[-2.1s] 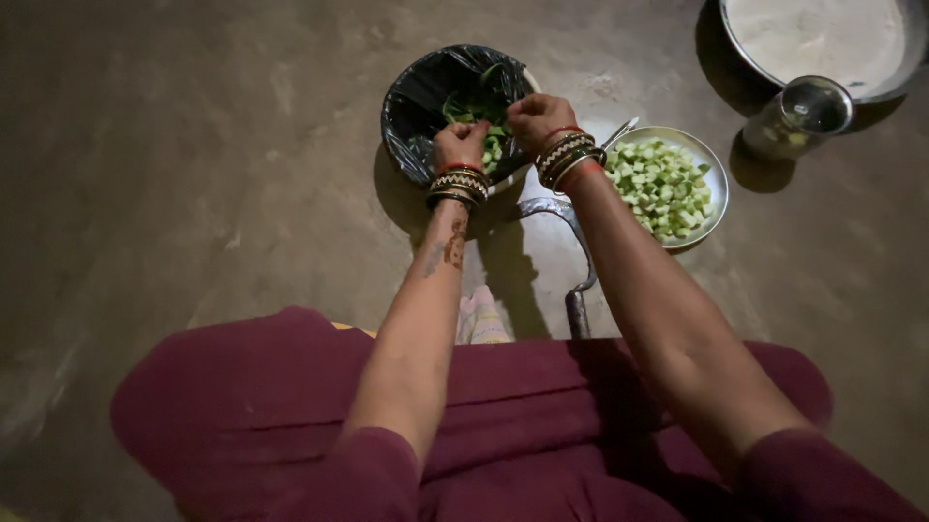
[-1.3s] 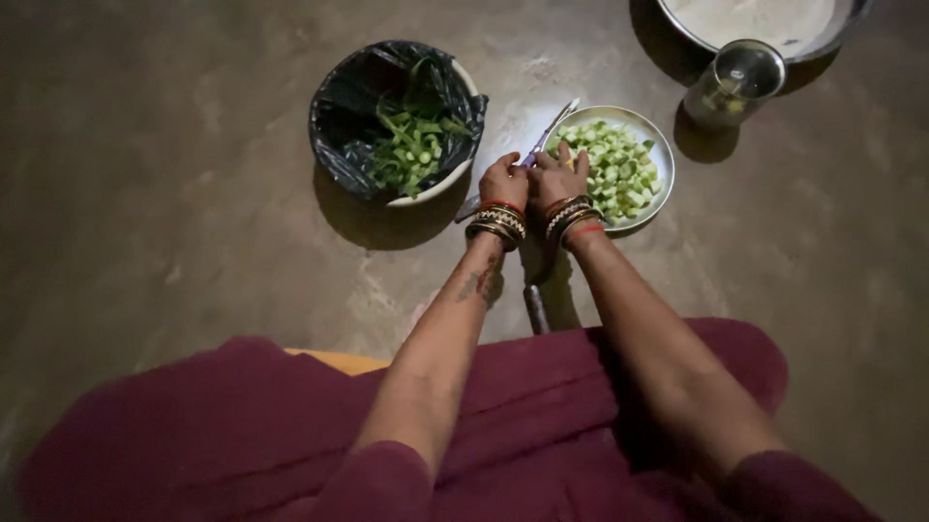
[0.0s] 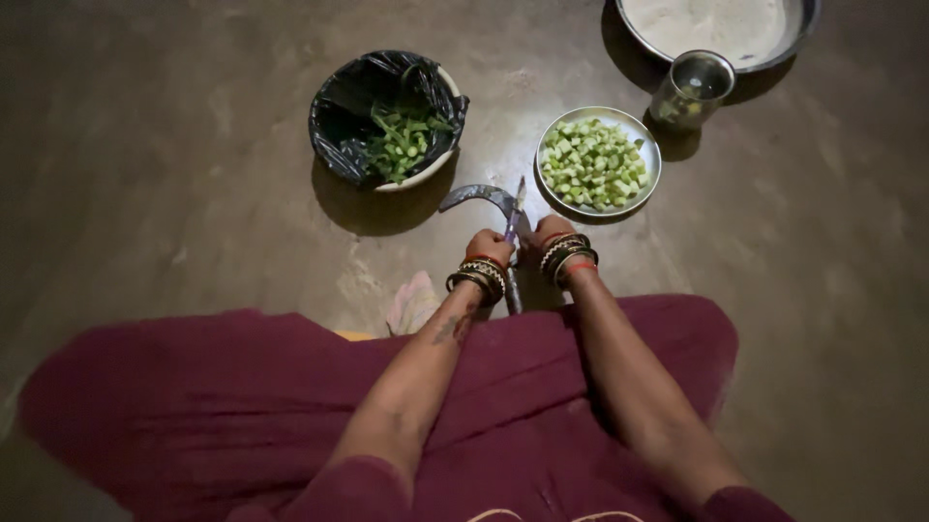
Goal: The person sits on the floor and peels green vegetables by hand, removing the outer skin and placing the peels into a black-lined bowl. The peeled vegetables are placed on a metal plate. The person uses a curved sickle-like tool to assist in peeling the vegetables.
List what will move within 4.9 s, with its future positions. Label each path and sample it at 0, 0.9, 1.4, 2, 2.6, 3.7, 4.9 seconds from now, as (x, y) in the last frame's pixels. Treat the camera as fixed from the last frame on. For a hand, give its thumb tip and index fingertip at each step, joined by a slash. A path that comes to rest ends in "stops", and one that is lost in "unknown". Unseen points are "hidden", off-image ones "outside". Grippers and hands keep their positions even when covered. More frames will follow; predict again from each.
purple-handled peeler: (514, 218) (526, 224) (529, 218) (520, 217) (652, 169) (905, 262) outside
curved sickle: (514, 232) (527, 210) (520, 209) (544, 208) (690, 157) outside outside
left hand: (510, 243)/(503, 241) (498, 237)/(497, 239) (510, 240)/(510, 245) (526, 243)/(527, 227) (638, 193)/(641, 190) (830, 265)/(834, 281) (903, 369)/(902, 367)
right hand: (524, 238)/(538, 240) (510, 231)/(526, 242) (512, 233)/(527, 247) (528, 233)/(530, 236) (636, 200)/(630, 198) (823, 290)/(818, 282) (878, 356)/(874, 359)

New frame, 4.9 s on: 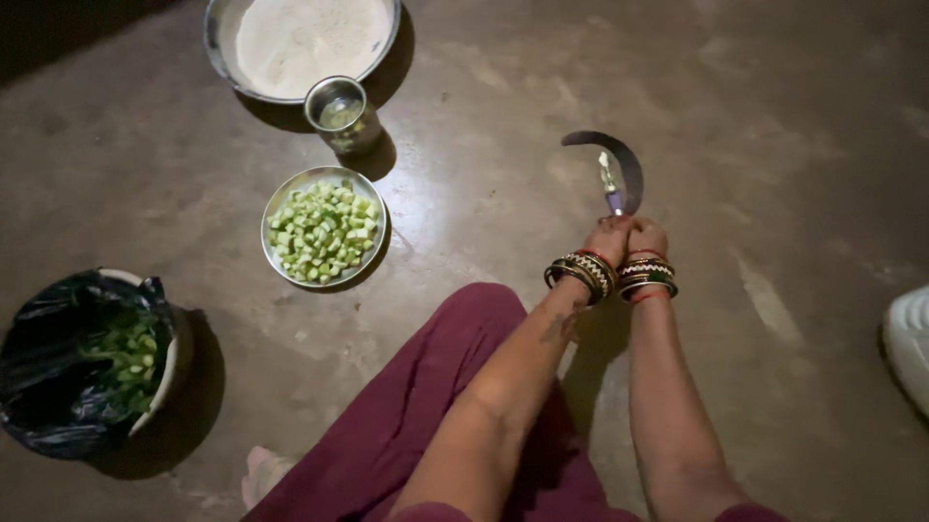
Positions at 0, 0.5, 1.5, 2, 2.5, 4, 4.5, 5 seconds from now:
purple-handled peeler: (611, 188) (622, 187) (632, 192) stops
metal plate of chopped vegetables: (324, 228) (324, 228) (324, 228) (324, 228) (384, 176) (392, 177) (431, 135) (437, 148)
steel tumbler: (343, 117) (343, 117) (343, 117) (343, 117) (343, 117) (343, 117) (343, 117) (377, 99)
left hand: (632, 223)/(637, 218) (615, 217)/(624, 217) (518, 183)/(515, 174) (440, 177)/(441, 167) (365, 199)/(360, 190) (364, 181)/(351, 184) (408, 144)/(394, 147) (354, 107)/(340, 115)
right hand: (622, 219)/(626, 220) (619, 224)/(617, 217) (528, 194)/(534, 181) (445, 177)/(447, 163) (404, 183)/(406, 170) (401, 156)/(414, 146) (424, 127)/(434, 121) (390, 95)/(397, 80)

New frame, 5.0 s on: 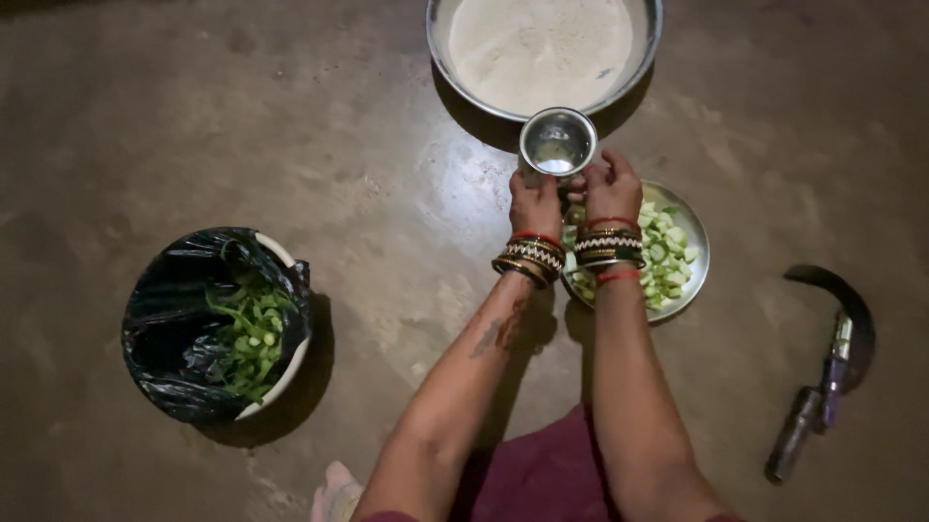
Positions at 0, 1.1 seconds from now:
steel tumbler: (556, 149) (398, 233)
left hand: (549, 169)/(522, 165) (422, 231)/(406, 211)
right hand: (589, 163)/(599, 147) (456, 217)/(456, 198)

